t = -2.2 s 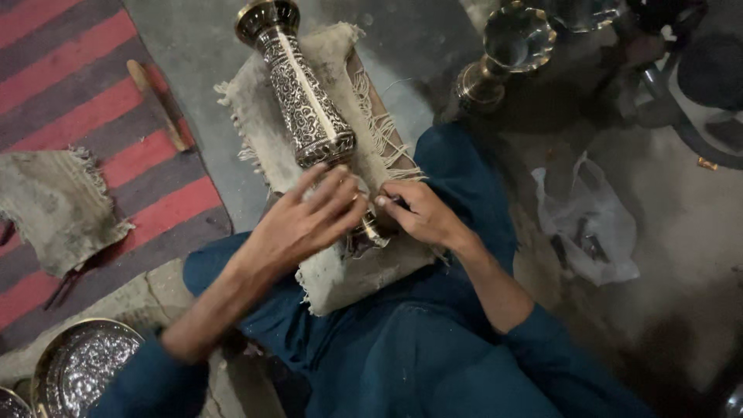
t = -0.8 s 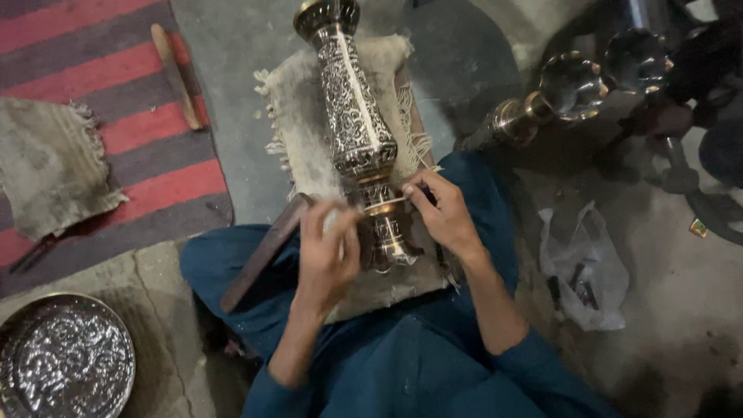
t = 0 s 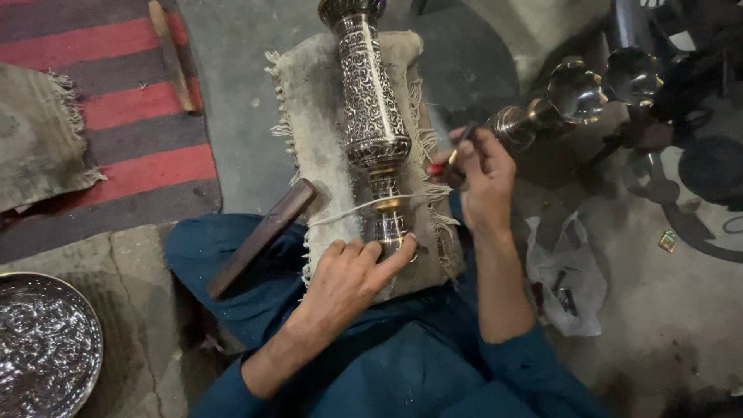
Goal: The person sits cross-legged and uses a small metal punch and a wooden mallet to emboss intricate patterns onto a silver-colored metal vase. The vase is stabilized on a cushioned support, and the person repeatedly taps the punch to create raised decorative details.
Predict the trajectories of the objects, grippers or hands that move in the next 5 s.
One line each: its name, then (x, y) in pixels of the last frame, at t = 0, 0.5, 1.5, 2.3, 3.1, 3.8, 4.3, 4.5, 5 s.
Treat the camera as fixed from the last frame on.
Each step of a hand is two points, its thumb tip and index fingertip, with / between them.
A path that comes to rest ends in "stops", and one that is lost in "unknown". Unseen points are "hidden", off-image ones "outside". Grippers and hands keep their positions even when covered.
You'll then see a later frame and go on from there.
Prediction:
engraved metal vase: (375, 125) (367, 141) stops
dark wooden mallet stick: (262, 238) (267, 232) (282, 134) (260, 146) (266, 125) (262, 118) (276, 114) (301, 105) (240, 114)
small metal punch: (460, 145) (406, 129) (386, 127) hidden hidden (406, 119) (403, 128) (401, 129) (398, 132)
left hand: (379, 267)/(411, 237) (292, 245)/(269, 208) (267, 150)/(292, 81) (265, 137)/(287, 93) (260, 126)/(288, 72) (256, 124)/(285, 63) (271, 116)/(310, 56) (281, 110)/(323, 55) (271, 107)/(312, 59)
right hand: (462, 142)/(452, 139) (396, 137)/(399, 119) (378, 135)/(382, 117) (377, 138)/(379, 125) (375, 135)/(373, 118) (397, 125)/(399, 104) (391, 133)/(401, 115) (387, 136)/(403, 118) (385, 137)/(396, 120)

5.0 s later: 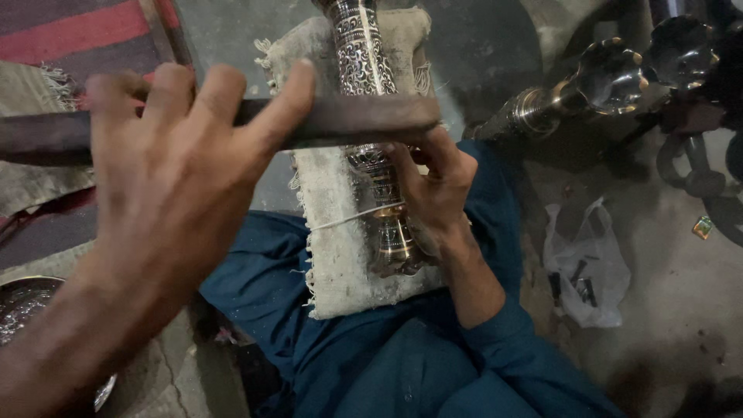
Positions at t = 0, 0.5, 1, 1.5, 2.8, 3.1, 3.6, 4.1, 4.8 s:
dark wooden mallet stick: (221, 128) (250, 121) (231, 105) (250, 83) (269, 96) (304, 95) (267, 90) (293, 72) (311, 99)
small metal punch: (402, 135) (399, 138) hidden hidden hidden (412, 137) (416, 133) (419, 129) (432, 133)
left hand: (253, 122)/(295, 66) (258, 116)/(292, 64) (246, 100)/(288, 58) (255, 82)/(315, 34) (288, 98)/(334, 55) (282, 96)/(324, 57) (273, 89)/(317, 56) (270, 84)/(326, 32) (276, 128)/(316, 53)
right hand: (389, 139)/(400, 121) (384, 141)/(392, 125) (390, 139)/(391, 121) (391, 138)/(398, 119) (397, 145)/(410, 125) (398, 145)/(409, 124) (400, 148)/(402, 134) (410, 138)/(416, 115) (421, 139)/(427, 124)

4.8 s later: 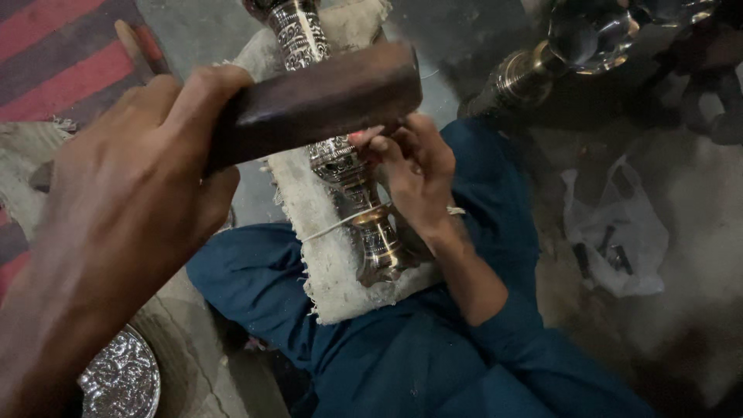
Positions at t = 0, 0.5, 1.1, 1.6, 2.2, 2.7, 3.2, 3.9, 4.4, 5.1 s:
engraved metal vase: (333, 150) (333, 150) (333, 150) (333, 150) (333, 150) (333, 150) (333, 150) (322, 128) (260, 186) (260, 186)
dark wooden mallet stick: (232, 128) (252, 100) (217, 109) (258, 102) (246, 99) (267, 82) (241, 216) (259, 243) (259, 245) (220, 204)
small metal punch: (389, 129) (384, 131) (381, 134) (378, 136) (379, 133) (377, 124) (437, 101) (426, 128) (355, 141) (326, 157)
left hand: (212, 161)/(226, 80) (231, 132)/(267, 41) (223, 108)/(270, 67) (235, 109)/(279, 55) (225, 115)/(271, 54) (232, 103)/(279, 35) (255, 236)/(240, 181) (421, 267)/(430, 250) (306, 233)/(283, 212) (226, 225)/(189, 176)
right hand: (378, 138)/(381, 120) (372, 142)/(380, 122) (365, 146)/(376, 125) (365, 148)/(372, 133) (370, 145)/(370, 128) (369, 138)/(371, 119) (437, 103)/(437, 84) (421, 127)/(427, 115) (348, 152)/(348, 127) (323, 164)/(317, 140)

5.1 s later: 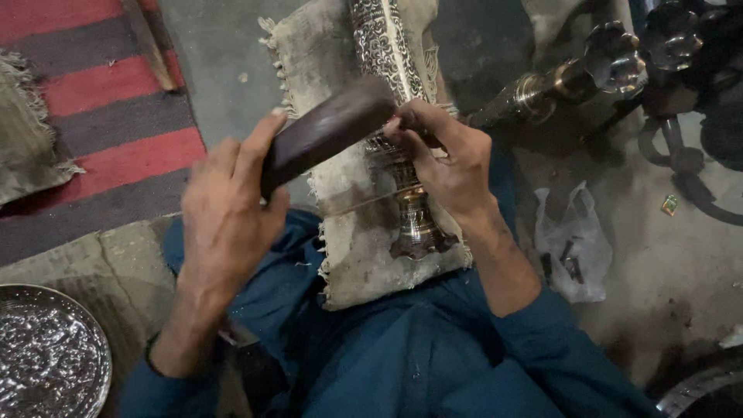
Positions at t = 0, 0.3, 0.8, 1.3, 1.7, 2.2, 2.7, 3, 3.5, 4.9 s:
dark wooden mallet stick: (290, 153) (281, 146) (271, 149) (282, 138) (288, 122) (288, 122) (316, 81) (274, 110) (313, 104) (248, 85)
small metal punch: (404, 123) hidden hidden hidden (422, 114) (429, 106) (422, 110) hidden hidden (422, 106)
left hand: (276, 181)/(273, 115) (276, 154)/(293, 93) (258, 143)/(284, 97) (261, 133)/(275, 91) (264, 126)/(278, 75) (260, 145)/(272, 76) (296, 141)/(286, 35) (281, 100)/(318, 51) (281, 102)/(310, 63) (248, 75)/(300, 32)
right hand: (395, 131)/(403, 104) (397, 129)/(402, 107) (397, 131)/(403, 105) (400, 131)/(405, 103) (400, 123)/(410, 94) (411, 116)/(415, 95) (409, 119)/(423, 91) (409, 120)/(418, 100) (406, 124)/(413, 103) (416, 113)/(420, 88)

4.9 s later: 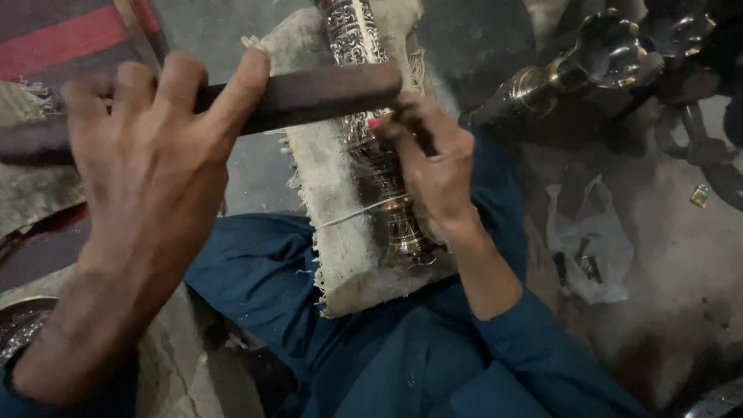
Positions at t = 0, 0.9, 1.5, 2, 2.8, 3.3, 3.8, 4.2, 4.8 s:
dark wooden mallet stick: (207, 113) (257, 96) (270, 98) (241, 91) (237, 75) (321, 67) (314, 83) (310, 81) (310, 74)
small metal punch: (395, 116) hidden hidden (402, 125) (416, 113) (421, 124) (416, 127) stops
left hand: (209, 101)/(253, 57) (265, 105)/(309, 41) (256, 102)/(287, 46) (255, 87)/(295, 38) (234, 74)/(287, 27) (287, 111)/(324, 13) (310, 86)/(360, 26) (299, 99)/(344, 37) (273, 86)/(325, 34)
right hand: (390, 124)/(391, 98) (391, 130)/(402, 109) (392, 134)/(397, 116) (394, 133)/(394, 116) (408, 120)/(409, 98) (407, 133)/(417, 112) (397, 136)/(410, 119) (399, 136)/(405, 121) (399, 141)/(403, 122)

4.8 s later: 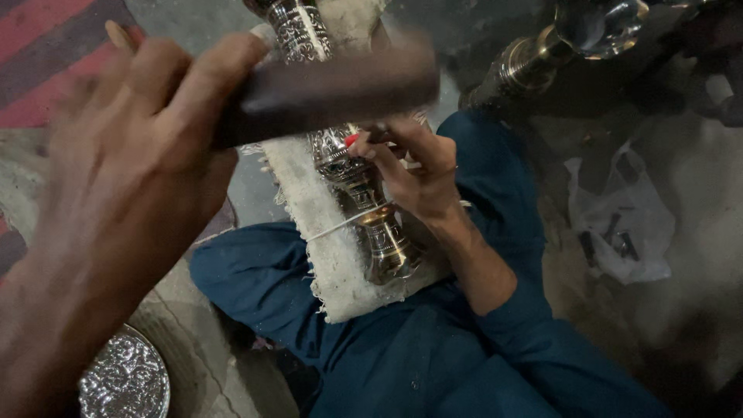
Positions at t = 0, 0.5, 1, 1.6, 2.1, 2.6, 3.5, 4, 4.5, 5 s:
engraved metal vase: (337, 139) (337, 139) (337, 139) (339, 130) (336, 135) (324, 131) stops
dark wooden mallet stick: (238, 107) (255, 83) (193, 144) (275, 247) (275, 247) (275, 239) (218, 221) (194, 225) (209, 198) (215, 192)
small metal punch: (374, 136) (381, 125) (427, 101) (415, 123) (385, 133) (339, 157) hidden hidden hidden (351, 145)
left hand: (209, 122)/(246, 63) (223, 111)/(262, 40) (180, 196)/(184, 122) (418, 279)/(418, 257) (425, 272)/(422, 261) (288, 252)/(277, 219) (207, 207)/(203, 177) (198, 206)/(200, 180) (193, 194)/(190, 169) (284, 208)/(210, 162)
right hand: (363, 150)/(362, 131) (370, 138)/(373, 122) (425, 100)/(421, 82) (405, 125)/(413, 107) (374, 146)/(378, 124) (332, 164)/(331, 143) (343, 166)/(336, 150) (343, 162)/(337, 149) (342, 155)/(339, 134) (342, 155)/(342, 131)

